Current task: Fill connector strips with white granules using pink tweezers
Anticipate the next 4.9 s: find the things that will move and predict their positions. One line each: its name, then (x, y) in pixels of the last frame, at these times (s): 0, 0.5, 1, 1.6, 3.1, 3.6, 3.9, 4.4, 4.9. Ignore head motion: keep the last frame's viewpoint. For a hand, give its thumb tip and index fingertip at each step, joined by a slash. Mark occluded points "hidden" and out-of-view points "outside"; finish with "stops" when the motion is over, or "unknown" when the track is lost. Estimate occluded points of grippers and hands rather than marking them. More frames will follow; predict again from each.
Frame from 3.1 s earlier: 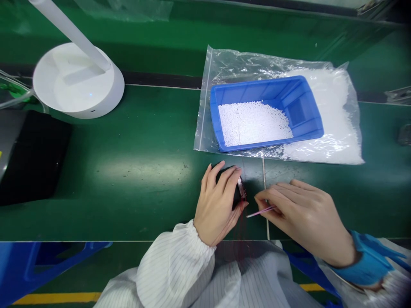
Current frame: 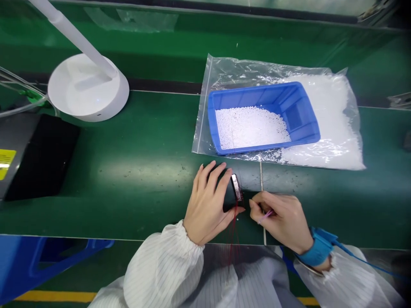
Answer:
pink tweezers: (266, 215) (260, 216) (259, 218) (256, 215) (274, 207) (262, 204) (262, 207) (252, 213) (258, 232)
connector strip with red wires: (236, 187) (238, 188) (237, 188) (237, 189) (240, 189) (241, 189) (242, 192) stops
left hand: (243, 206)/(233, 171) (239, 200)/(235, 175) (239, 200)/(235, 176) (238, 199)/(236, 176) (236, 202)/(237, 200) (236, 201)/(240, 202) (238, 204)/(242, 207) (237, 210)/(242, 212) (240, 213)/(240, 222)
right hand: (252, 201)/(257, 211) (250, 202)/(256, 214) (250, 203)/(255, 214) (248, 202)/(254, 213) (264, 207)/(262, 206) (257, 203)/(253, 201) (257, 204)/(253, 203) (250, 206)/(248, 207) (251, 222)/(248, 224)

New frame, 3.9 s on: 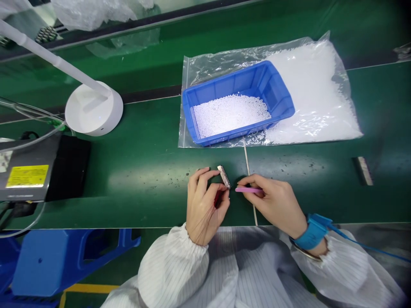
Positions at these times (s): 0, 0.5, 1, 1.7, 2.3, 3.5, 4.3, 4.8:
pink tweezers: (249, 190) (239, 196) (242, 213) (239, 210) (236, 198) (350, 185) (239, 171) (242, 173)
left hand: (224, 189)/(226, 192) (224, 195)/(228, 196) (226, 197)/(225, 205) (225, 205)/(228, 202) (225, 192)/(227, 164) (213, 194)/(211, 174) (226, 190)/(223, 164) (227, 190)/(225, 165)
right hand: (244, 188)/(240, 187) (237, 190)/(235, 191) (235, 204)/(234, 206) (234, 202)/(233, 204) (235, 193)/(233, 196) (332, 190)/(319, 188) (222, 179)/(228, 183) (226, 182)/(235, 186)

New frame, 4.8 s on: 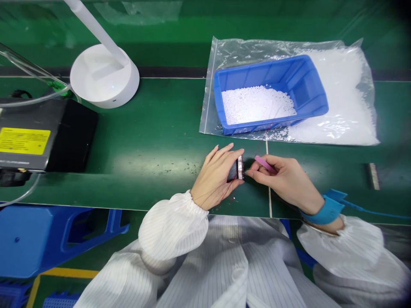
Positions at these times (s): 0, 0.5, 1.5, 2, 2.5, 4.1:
pink tweezers: (265, 164) (265, 164) (265, 165) (265, 165) (265, 165) (316, 275)
right hand: (247, 171)/(254, 177) (247, 172)/(254, 176) (247, 172)/(253, 177) (247, 174)/(255, 177) (248, 173)/(253, 176) (309, 282)/(278, 257)

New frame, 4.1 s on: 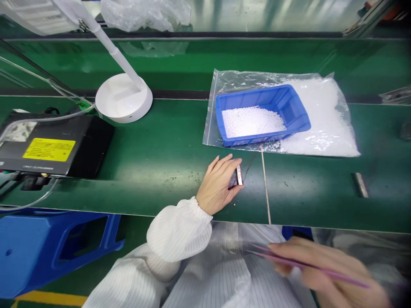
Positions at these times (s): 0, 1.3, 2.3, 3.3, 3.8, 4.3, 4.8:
pink tweezers: (307, 266) (329, 188) (274, 174) (283, 177) (287, 179) (339, 181) (304, 237)
left hand: (243, 186)/(244, 163) (242, 185)/(244, 162) (242, 182)/(243, 161) (245, 183)/(243, 163) (231, 186)/(234, 184) (218, 182)/(219, 186) (248, 216)/(240, 219)
right hand: (302, 272)/(275, 253) (300, 190)/(301, 183) (259, 174)/(256, 172) (268, 176)/(266, 174) (273, 180)/(272, 176) (319, 181)/(312, 169) (271, 231)/(266, 228)

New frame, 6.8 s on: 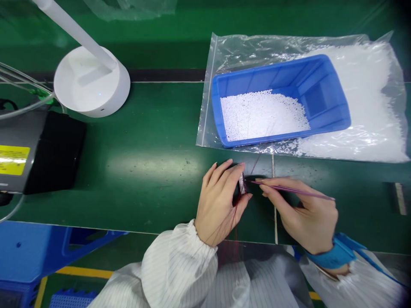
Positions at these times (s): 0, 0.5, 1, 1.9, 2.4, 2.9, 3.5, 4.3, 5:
pink tweezers: (291, 190) (289, 190) (285, 194) (287, 187) (284, 182) (275, 182) (270, 186) (274, 183) (269, 189)
connector strip with red wires: (241, 181) (242, 183) (242, 185) (238, 183) (237, 181) (238, 184) (236, 188) stops
left hand: (248, 192)/(248, 168) (250, 192)/(248, 173) (250, 192)/(248, 174) (251, 192)/(249, 179) (248, 190)/(248, 165) (239, 193)/(248, 169) (237, 189)/(238, 188) stops
right hand: (264, 188)/(260, 184) (261, 188)/(259, 183) (260, 192)/(255, 185) (262, 187)/(258, 183) (260, 183)/(257, 179) (254, 183)/(250, 179) (250, 188)/(245, 184) (252, 186)/(250, 184) (251, 189)/(246, 183)

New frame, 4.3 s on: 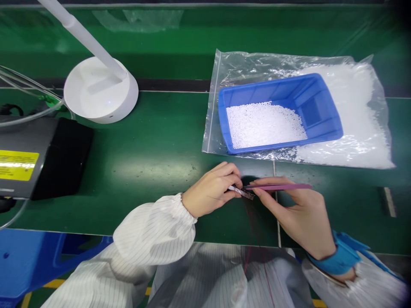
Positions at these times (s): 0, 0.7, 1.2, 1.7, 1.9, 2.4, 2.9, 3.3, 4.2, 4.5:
pink tweezers: (278, 187) (273, 193) (301, 185) outside (354, 104) (323, 106) (321, 108) (387, 100) (281, 187) (281, 189)
left hand: (241, 194)/(241, 191) (242, 193)/(242, 192) (234, 190)/(236, 185) (235, 192)/(243, 183) (235, 188)/(242, 186) (236, 189)/(241, 186) (234, 188)/(241, 186) (235, 189)/(243, 184) (243, 191)/(245, 188) (244, 190)/(244, 188)
right hand: (257, 190)/(255, 189) (256, 193)/(252, 188) (274, 186)/(272, 181) (377, 134)/(382, 116) (324, 110)/(320, 110) (301, 114)/(299, 115) (301, 117)/(300, 117) (332, 114)/(327, 112) (262, 189)/(256, 188) (261, 192)/(255, 187)

